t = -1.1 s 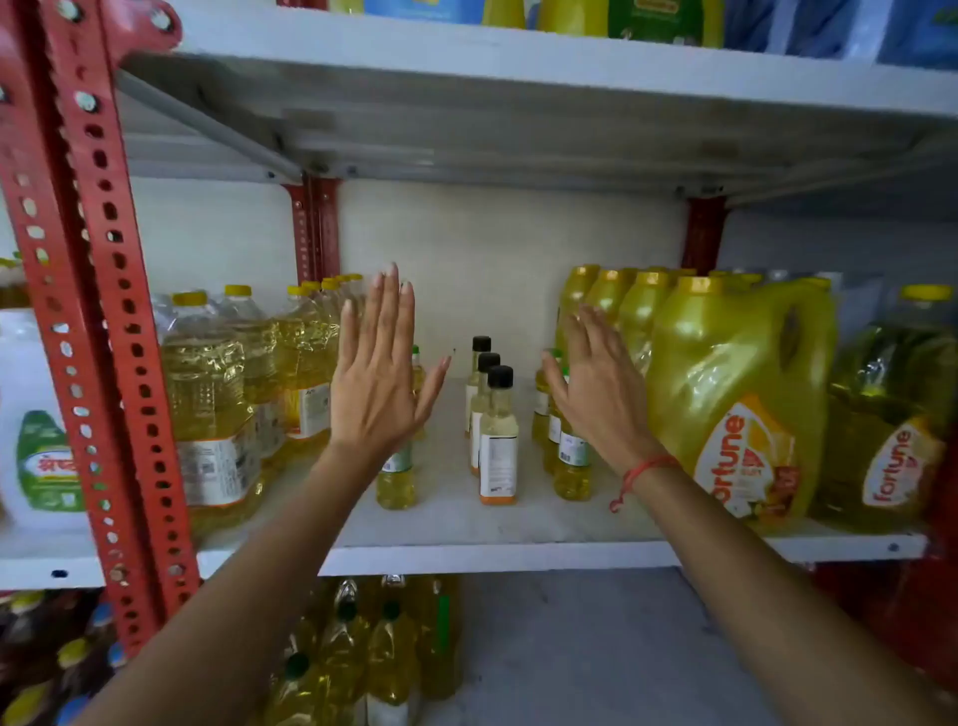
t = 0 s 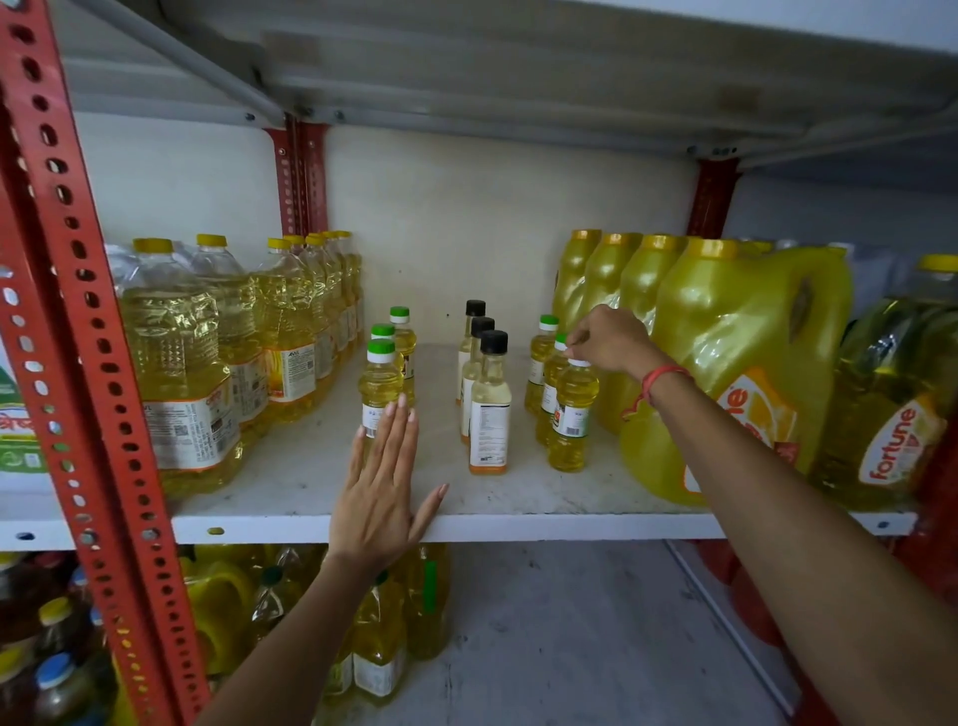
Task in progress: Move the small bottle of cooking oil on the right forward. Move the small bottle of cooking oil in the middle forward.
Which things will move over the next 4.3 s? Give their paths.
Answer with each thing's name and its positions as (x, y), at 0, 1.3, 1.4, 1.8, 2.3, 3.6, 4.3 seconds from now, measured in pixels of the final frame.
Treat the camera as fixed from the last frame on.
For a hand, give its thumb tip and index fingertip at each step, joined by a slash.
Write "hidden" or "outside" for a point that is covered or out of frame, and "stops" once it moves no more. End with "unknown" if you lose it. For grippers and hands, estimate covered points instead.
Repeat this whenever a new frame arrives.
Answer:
small green-capped oil bottle: (572, 415) (586, 440) (587, 441) (594, 446) (595, 446) (572, 431) (572, 431)
left hand: (445, 474)/(409, 413) (443, 475)/(405, 412) (443, 476)/(405, 414) (444, 475)/(406, 413) (443, 476)/(405, 414) (395, 458)/(348, 397) (390, 463)/(353, 405)
right hand: (569, 352)/(570, 346) (585, 389)/(589, 366) (587, 391)/(591, 368) (592, 394)/(592, 365) (595, 392)/(596, 365) (474, 339)/(506, 341) (477, 349)/(468, 332)

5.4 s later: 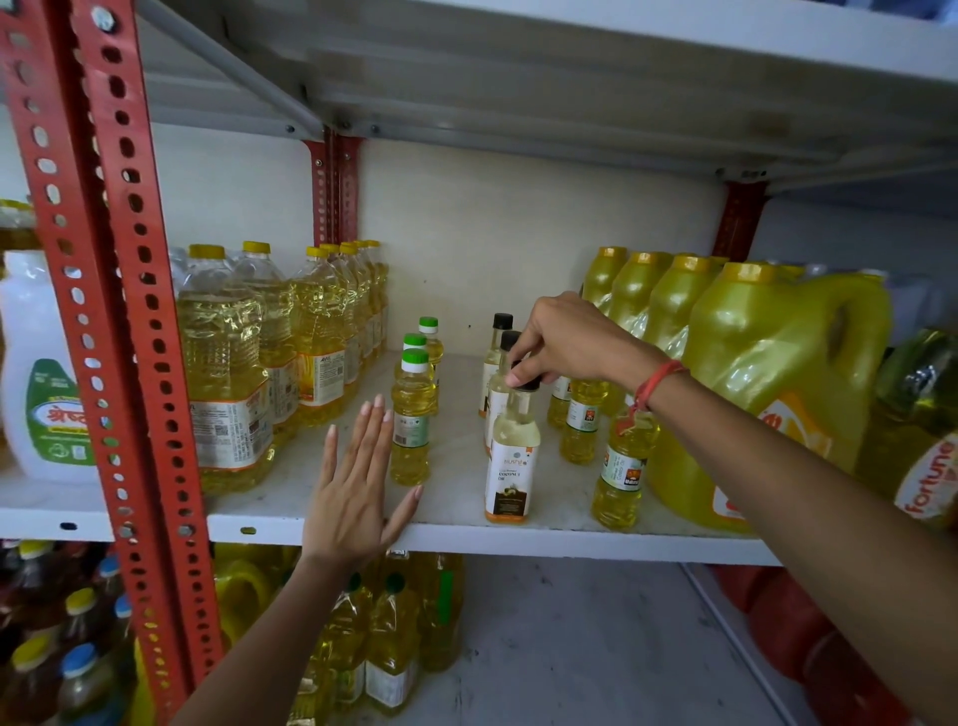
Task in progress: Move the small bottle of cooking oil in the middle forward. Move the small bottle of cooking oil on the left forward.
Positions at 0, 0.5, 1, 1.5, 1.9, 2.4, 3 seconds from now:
small green-capped oil bottle: (412, 419) (412, 419) (412, 419) (407, 418) (404, 419) (398, 420) (387, 447)
left hand: (421, 475)/(387, 412) (422, 473)/(386, 413) (386, 486)/(341, 412) (393, 502)/(340, 416) (398, 512)/(341, 415) (401, 547)/(350, 422) (402, 546)/(347, 422)
right hand: (506, 383)/(510, 371) (508, 386)/(509, 367) (417, 345)/(442, 332) (388, 364)/(408, 350) (385, 360)/(409, 344) (380, 373)/(408, 364) (372, 389)/(398, 379)

